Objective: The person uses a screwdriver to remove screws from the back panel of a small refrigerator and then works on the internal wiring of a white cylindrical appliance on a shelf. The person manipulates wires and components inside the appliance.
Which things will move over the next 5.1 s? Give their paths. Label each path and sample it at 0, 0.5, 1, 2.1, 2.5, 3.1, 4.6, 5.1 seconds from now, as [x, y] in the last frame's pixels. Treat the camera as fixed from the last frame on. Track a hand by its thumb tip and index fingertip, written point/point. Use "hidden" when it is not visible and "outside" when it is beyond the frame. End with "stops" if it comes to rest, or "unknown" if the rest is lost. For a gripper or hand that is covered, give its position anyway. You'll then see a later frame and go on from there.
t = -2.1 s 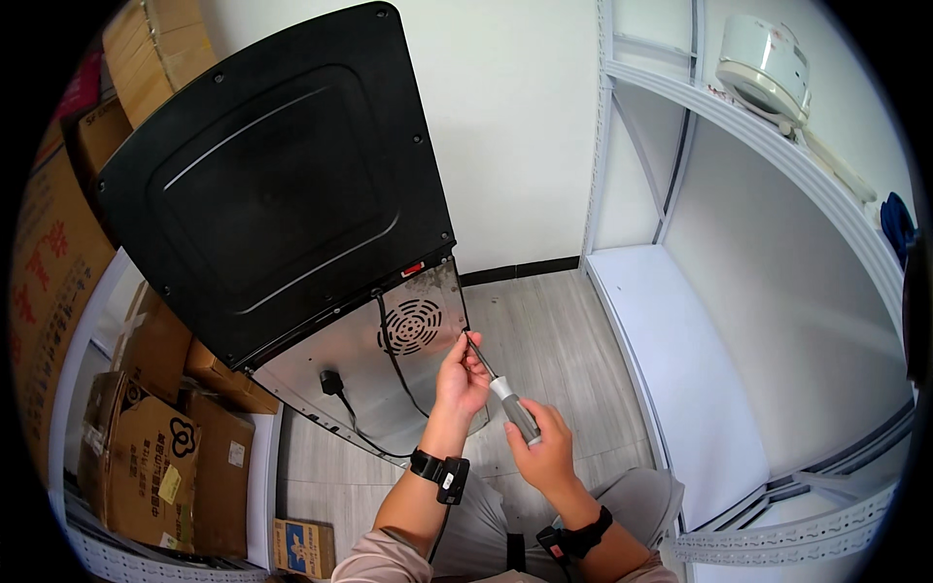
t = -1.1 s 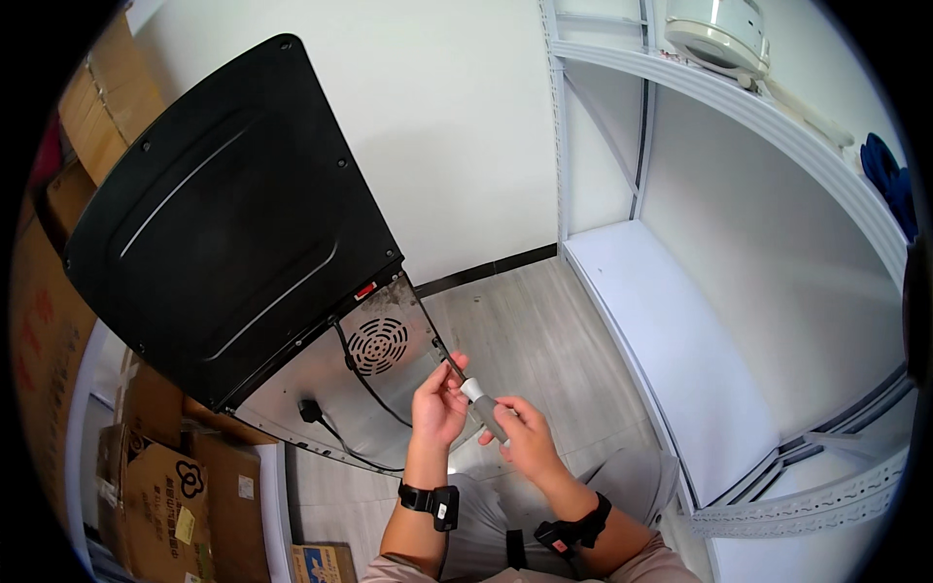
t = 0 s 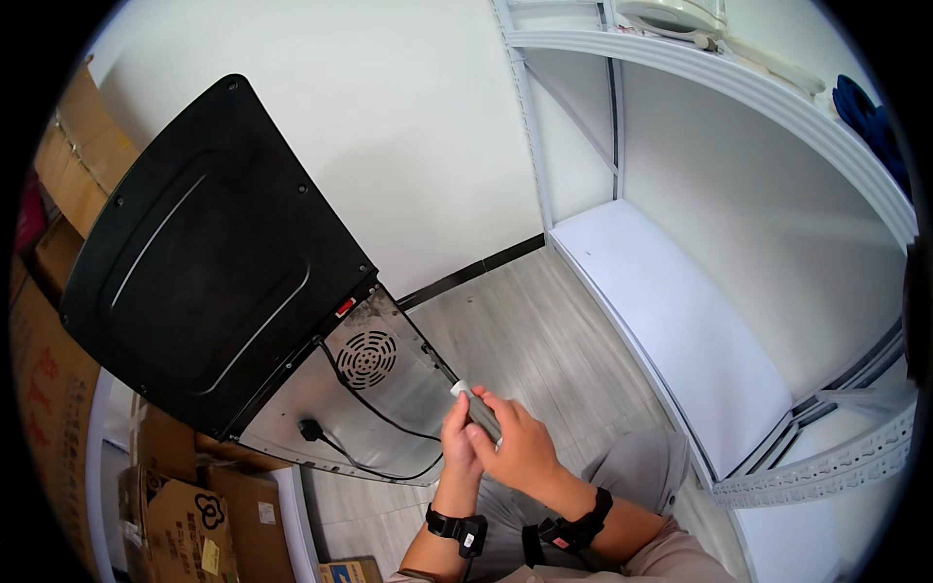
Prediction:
gray-handled screwdriver: [464, 394] [465, 395] [466, 394] [471, 387] [474, 388] [498, 402] [433, 459] [430, 464]
left hand: [458, 393]/[482, 389] [456, 403]/[482, 398] [467, 395]/[486, 397] [469, 396]/[490, 394] [464, 392]/[484, 389] [454, 400]/[469, 383] [334, 460]/[340, 453] [338, 454]/[342, 448]
right hand: [480, 426]/[489, 395] [490, 430]/[496, 410] [484, 438]/[495, 405] [493, 421]/[507, 396] [497, 419]/[501, 406] [545, 410]/[534, 404] [474, 449]/[465, 448] [473, 464]/[467, 455]

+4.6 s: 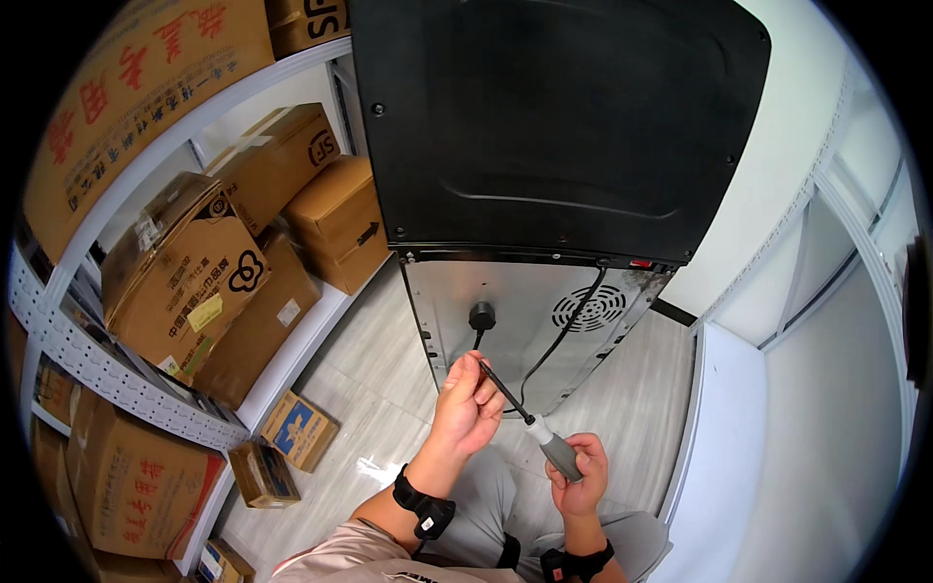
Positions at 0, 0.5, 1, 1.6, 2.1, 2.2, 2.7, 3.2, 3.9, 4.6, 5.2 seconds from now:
gray-handled screwdriver: [538, 429] [537, 432] [528, 430] [492, 426] [526, 415] [539, 412] [559, 417] [553, 417] [494, 433] [467, 449] [461, 443]
small black refrigerator with metal back panel: [542, 182] [542, 182] [542, 182] [542, 182] [542, 182] [542, 182] [534, 187] [524, 193] [521, 202] stops
left hand: [461, 356]/[475, 356] [467, 353]/[479, 352] [462, 353]/[477, 359] [445, 353]/[461, 354] [480, 362]/[488, 350] [442, 350]/[454, 342] [415, 333]/[433, 340] [417, 347]/[432, 356] [422, 381]/[434, 375] [437, 382]/[452, 380] [433, 375]/[446, 376]
right hand: [583, 453]/[569, 443] [574, 464]/[571, 451] [550, 470]/[565, 450] [501, 465]/[514, 434] [517, 454]/[537, 421] [526, 451]/[548, 421] [544, 451]/[568, 423] [540, 450]/[563, 423] [495, 470]/[506, 438] [468, 490]/[480, 456] [462, 485]/[475, 449]

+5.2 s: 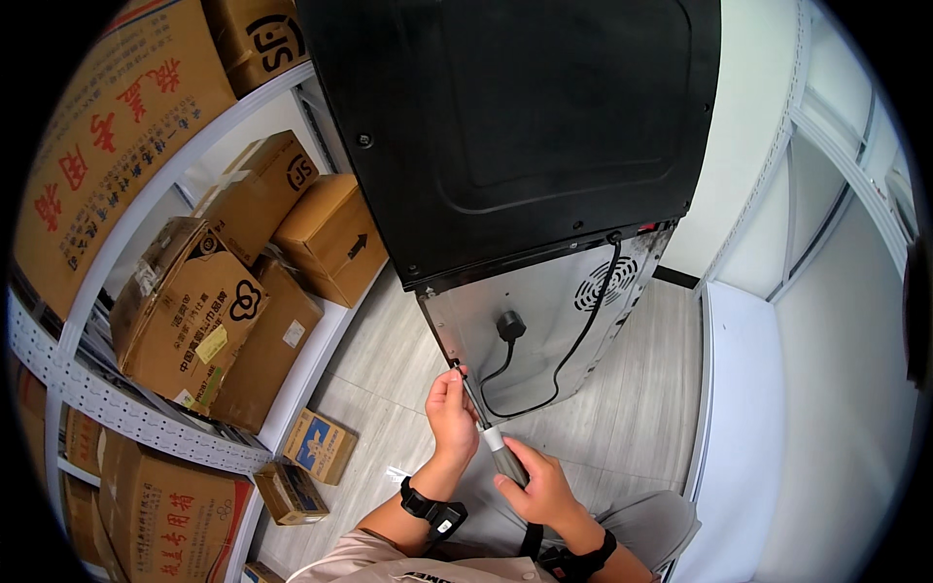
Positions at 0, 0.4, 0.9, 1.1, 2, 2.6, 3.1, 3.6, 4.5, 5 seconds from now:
gray-handled screwdriver: [491, 436] [487, 434] [486, 435] [485, 431] [485, 430] [486, 430] [483, 431] [487, 431] [501, 431] [521, 425]
left hand: [453, 372]/[467, 371] [455, 377]/[476, 376] [459, 373]/[473, 385] [460, 374]/[479, 383] [459, 380]/[480, 393] [457, 379]/[476, 393] [460, 382]/[471, 396] [463, 378]/[469, 395] [479, 411]/[485, 395] [488, 409]/[497, 388]
right hand: [499, 479]/[507, 440] [505, 473]/[486, 443] [489, 477]/[505, 433] [506, 461]/[506, 432] [513, 454]/[502, 433] [510, 455]/[504, 429] [496, 469]/[510, 435] [489, 468]/[501, 431] [526, 461]/[515, 438] [550, 455]/[535, 429]

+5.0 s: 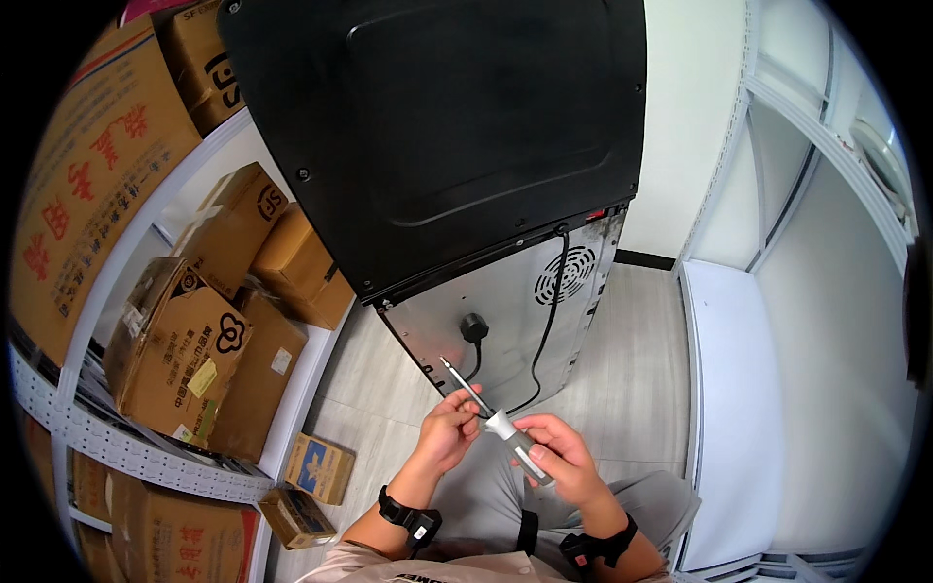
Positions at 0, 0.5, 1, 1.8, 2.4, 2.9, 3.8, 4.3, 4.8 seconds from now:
gray-handled screwdriver: [499, 423] [500, 421] [505, 420] [499, 432] [494, 433] [495, 432] [482, 430] stops
left hand: [470, 412]/[477, 391] [482, 418]/[493, 408] [475, 401]/[481, 396] [423, 378]/[428, 369] [419, 382]/[427, 378] [420, 382]/[431, 384] [426, 373]/[438, 372] stops
right hand: [531, 448]/[514, 425] [534, 446]/[517, 422] [537, 446]/[521, 421] [531, 455]/[517, 433] [525, 452]/[511, 432] [522, 456]/[512, 434] [501, 462]/[500, 439] [498, 468]/[501, 442] [491, 466]/[494, 442]

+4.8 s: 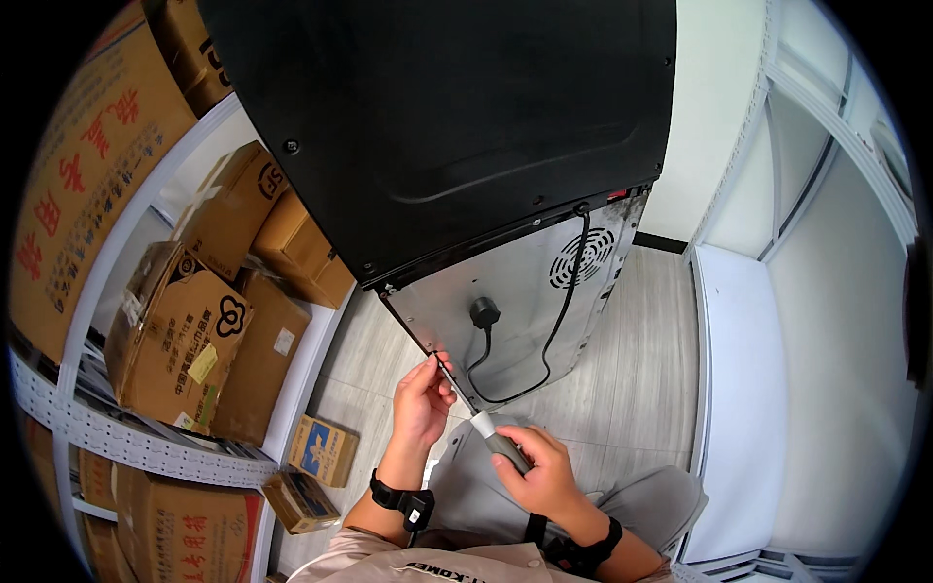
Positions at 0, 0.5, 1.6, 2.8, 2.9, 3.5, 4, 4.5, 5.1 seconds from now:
gray-handled screwdriver: [483, 423] [469, 427] [472, 425] [474, 421] [471, 421] [468, 425] [468, 426] [462, 423] [484, 427]
left hand: [430, 358]/[445, 355] [435, 371]/[452, 367] [438, 366]/[448, 369] [434, 364]/[449, 368] [434, 362]/[451, 367] [431, 367]/[446, 373] [431, 363]/[441, 374] [421, 361]/[438, 370] [421, 360]/[437, 364]
right hand: [498, 458]/[502, 432] [496, 450]/[478, 433] [478, 470]/[491, 428] [493, 460]/[499, 426] [498, 455]/[491, 426] [487, 461]/[487, 433] [475, 468]/[491, 431] [482, 456]/[475, 437] [499, 473]/[505, 436]

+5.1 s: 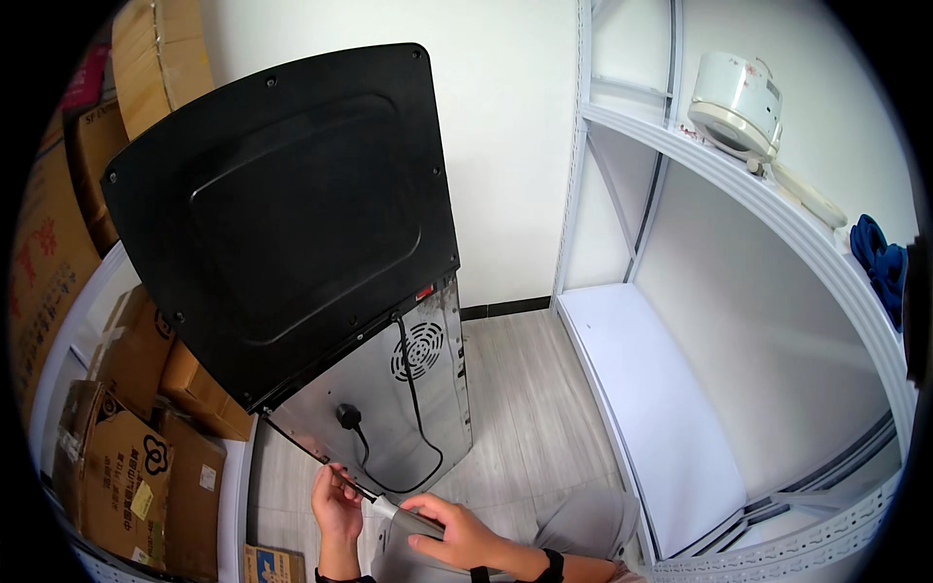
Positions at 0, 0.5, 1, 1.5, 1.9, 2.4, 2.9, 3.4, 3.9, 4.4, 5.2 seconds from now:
gray-handled screwdriver: [383, 507] [420, 494] [462, 474] [582, 500] [773, 227] [757, 95] [748, 81] [739, 87] [698, 89] [692, 87] [689, 85]
left hand: [321, 468]/[335, 467] [368, 492]/[380, 486] [442, 492]/[450, 477] [525, 460]/[548, 453] unknown
right hand: [411, 540]/[404, 510] [442, 505]/[430, 482] [467, 474]/[459, 459] [551, 488]/[550, 488] [800, 258]/[756, 265] [798, 97]/[773, 122] [767, 86]/[756, 86] [744, 83]/[746, 88] [699, 82]/[707, 88] [695, 81]/[704, 85] [690, 80]/[700, 83]

